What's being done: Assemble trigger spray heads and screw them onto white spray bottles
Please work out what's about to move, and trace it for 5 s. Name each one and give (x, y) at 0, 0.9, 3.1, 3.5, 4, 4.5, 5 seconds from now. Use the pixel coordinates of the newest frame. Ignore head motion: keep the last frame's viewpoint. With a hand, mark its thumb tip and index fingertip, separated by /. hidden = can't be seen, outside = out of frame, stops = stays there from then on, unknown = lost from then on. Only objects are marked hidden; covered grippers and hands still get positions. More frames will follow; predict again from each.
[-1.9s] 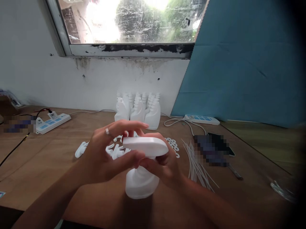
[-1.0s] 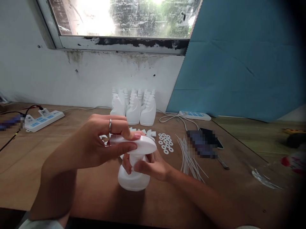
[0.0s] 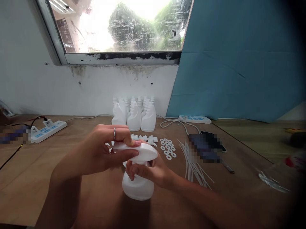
white plastic spray bottle: (138, 186) (121, 191) (69, 125) stops
white trigger spray head: (140, 153) (117, 163) (59, 105) stops
white trigger spray head: hidden hidden (144, 162) (145, 163) (155, 174) (153, 177) (152, 177)
small white ring washer: hidden hidden hidden hidden hidden (174, 155) (154, 167)
left hand: (136, 152)/(124, 157) (110, 199)/(107, 181) unknown
right hand: (132, 171)/(136, 158) (133, 191)/(123, 147) (153, 172)/(148, 161) (156, 170)/(150, 163) (166, 161)/(161, 162) (174, 155)/(175, 156) (159, 167)/(157, 168)

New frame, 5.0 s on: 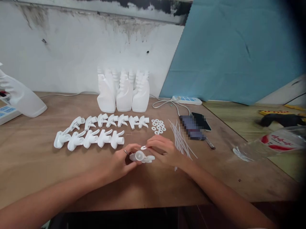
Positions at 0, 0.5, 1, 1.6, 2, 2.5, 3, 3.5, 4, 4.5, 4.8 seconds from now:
white trigger spray head: (142, 157) (140, 158) (141, 157) (144, 157) (142, 156) (142, 155) (139, 155) (137, 156) (135, 157) (134, 158) (131, 159)
thin white dip tube: hidden hidden hidden hidden hidden (181, 131) (134, 100) (145, 108) (146, 118) (142, 123) (133, 124)
left hand: (139, 162)/(142, 149) (139, 162)/(143, 159) (140, 162)/(140, 161) (140, 161)/(140, 157) (139, 161)/(140, 152) (139, 160)/(142, 148) (138, 159)/(140, 153) (138, 159)/(137, 156) (138, 159)/(136, 157) (138, 160)/(136, 159) (138, 161)/(137, 161)
right hand: (150, 147)/(147, 149) (150, 158)/(141, 161) (146, 158)/(135, 154) (179, 132)/(182, 137) (178, 135)/(180, 139) (179, 123)/(178, 125) (140, 123)/(137, 129) (139, 129)/(144, 139) (137, 135)/(145, 145) (136, 138)/(144, 149) (133, 143)/(142, 151)

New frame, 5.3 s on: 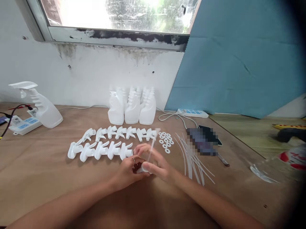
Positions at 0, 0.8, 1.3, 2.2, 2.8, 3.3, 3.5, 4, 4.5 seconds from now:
white trigger spray head: (144, 167) (167, 143) (170, 142) (191, 124) (148, 131) (146, 130) (146, 133) (146, 134) (145, 137)
thin white dip tube: (153, 146) (145, 116) (143, 113) hidden hidden hidden hidden hidden hidden
white plastic spray bottle: (116, 110) (117, 110) (114, 105) (138, 143) (142, 160) (141, 163) (141, 164) (140, 164) (140, 168)
left hand: (149, 174)/(144, 171) (121, 106)/(111, 100) (119, 111)/(113, 100) (147, 156)/(142, 136) (149, 163)/(137, 143) (146, 133)/(152, 120) (146, 135)/(154, 129) (144, 135)/(149, 129) (142, 137)/(147, 131)
right hand: (144, 162)/(142, 157) (170, 137)/(166, 137) (168, 143)/(168, 136) (190, 135)/(191, 115) (155, 147)/(150, 128) (146, 146)/(140, 123) (144, 149)/(139, 124) (137, 150)/(139, 129) (136, 153)/(137, 131)

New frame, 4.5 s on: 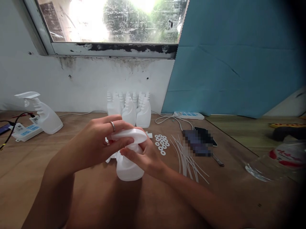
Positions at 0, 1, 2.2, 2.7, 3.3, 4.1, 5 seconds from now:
white trigger spray head: (132, 137) (129, 135) hidden (43, 99) stops
white plastic spray bottle: (130, 166) (128, 167) hidden (59, 121) stops
white trigger spray head: (111, 158) (111, 158) (111, 158) (111, 158) (111, 158) (125, 152) (140, 164)
small white ring washer: hidden hidden (163, 152) (163, 152) (163, 152) (161, 148) (160, 145)
right hand: (124, 151)/(127, 133) (122, 151)/(122, 140) (136, 201)/(130, 206) (132, 205)/(129, 206) (133, 204)/(133, 207) (162, 153)/(163, 154) (161, 145)/(161, 146)

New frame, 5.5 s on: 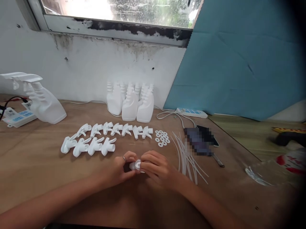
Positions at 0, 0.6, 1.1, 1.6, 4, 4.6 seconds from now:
left hand: (138, 171)/(137, 164) (137, 170)/(142, 166) (138, 170)/(142, 168) (137, 171)/(135, 166) (138, 172)/(138, 168) (137, 173)/(138, 168)
right hand: (145, 167)/(140, 170) (143, 171)/(139, 169) (141, 174)/(140, 168) (139, 176)/(134, 166) (142, 148)/(150, 153) (140, 150)/(150, 155)

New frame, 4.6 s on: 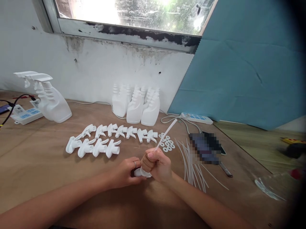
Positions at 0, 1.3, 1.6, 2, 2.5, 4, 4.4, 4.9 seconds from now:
white trigger spray head: (142, 172) hidden (137, 172) (137, 173) (146, 155) (205, 133) (199, 133) (183, 121)
thin white dip tube: (165, 134) (158, 132) (140, 137) (136, 134) (131, 121) (171, 112) (176, 128) hidden
white plastic spray bottle: (135, 109) (135, 109) (135, 109) (135, 109) (135, 109) (129, 108) (138, 121) (159, 155)
right hand: (149, 155)/(158, 160) (147, 157)/(157, 162) (141, 164)/(153, 171) (140, 159)/(152, 166) (154, 162)/(147, 149) (206, 133)/(207, 134) (200, 135)/(200, 131) (185, 121)/(175, 120)

